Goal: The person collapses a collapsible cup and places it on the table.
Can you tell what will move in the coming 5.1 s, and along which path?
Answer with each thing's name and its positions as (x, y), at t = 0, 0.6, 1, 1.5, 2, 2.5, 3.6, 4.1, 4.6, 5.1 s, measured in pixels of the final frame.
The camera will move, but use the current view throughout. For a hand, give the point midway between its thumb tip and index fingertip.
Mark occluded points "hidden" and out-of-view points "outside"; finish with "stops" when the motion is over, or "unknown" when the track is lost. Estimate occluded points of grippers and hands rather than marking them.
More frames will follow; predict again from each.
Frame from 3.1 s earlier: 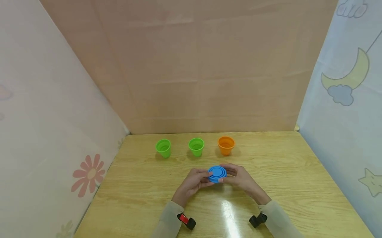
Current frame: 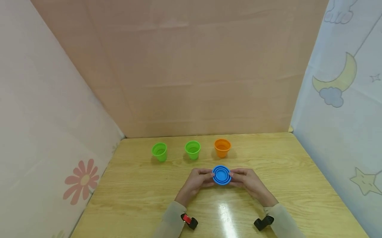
blue collapsible cup: (221, 175) (227, 171) (240, 166) (249, 162) (254, 159) (254, 155) (252, 152) stops
left hand: (218, 175) (224, 171) (237, 166) (247, 162) (251, 159) (252, 154) (250, 151) (250, 156) (246, 166) (226, 164)
right hand: (232, 175) (239, 172) (251, 167) (261, 163) (264, 159) (267, 154) (265, 151) (265, 151) (265, 147) (253, 148)

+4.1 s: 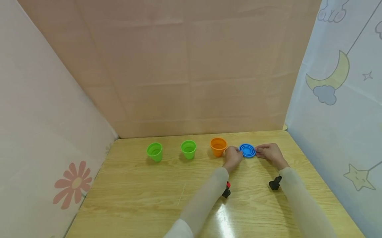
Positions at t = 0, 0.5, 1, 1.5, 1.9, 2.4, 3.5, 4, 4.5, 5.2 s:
orange collapsible cup: (218, 147) (218, 147) (218, 147) (218, 147) (219, 147) (219, 146) (219, 150) (218, 155) (214, 163) (205, 169)
left hand: (246, 154) (243, 165) (223, 163) (216, 154) (220, 150) (220, 148) (221, 151) (218, 157) (215, 164) (205, 170)
right hand: (261, 149) (261, 146) (249, 147) (236, 148) (230, 148) (228, 147) (227, 151) (226, 156) (223, 164) (214, 171)

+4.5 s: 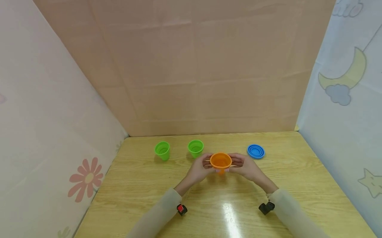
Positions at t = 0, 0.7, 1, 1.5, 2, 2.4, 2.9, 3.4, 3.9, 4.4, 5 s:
orange collapsible cup: (221, 163) (211, 169) (210, 169) (210, 173) (211, 177) (212, 177) (213, 176) (212, 177) (211, 177) (211, 176) (212, 174)
left hand: (221, 164) (211, 170) (210, 170) (210, 171) (211, 174) (213, 174) (209, 172) stops
right hand: (229, 165) (220, 171) (219, 171) (219, 171) (221, 171) (220, 172) (221, 173) (220, 175) (218, 178) (218, 176) (220, 172)

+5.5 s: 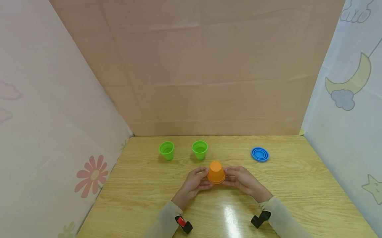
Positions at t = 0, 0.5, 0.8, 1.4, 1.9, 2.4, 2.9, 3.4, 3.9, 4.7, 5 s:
orange collapsible cup: (216, 173) (216, 172) (216, 174) (217, 175) (217, 177) (218, 178) (217, 181) (216, 178) stops
left hand: (213, 172) (214, 171) (214, 172) (214, 174) (215, 176) (216, 177) (216, 181) (214, 175) (213, 174) (215, 179) (213, 178)

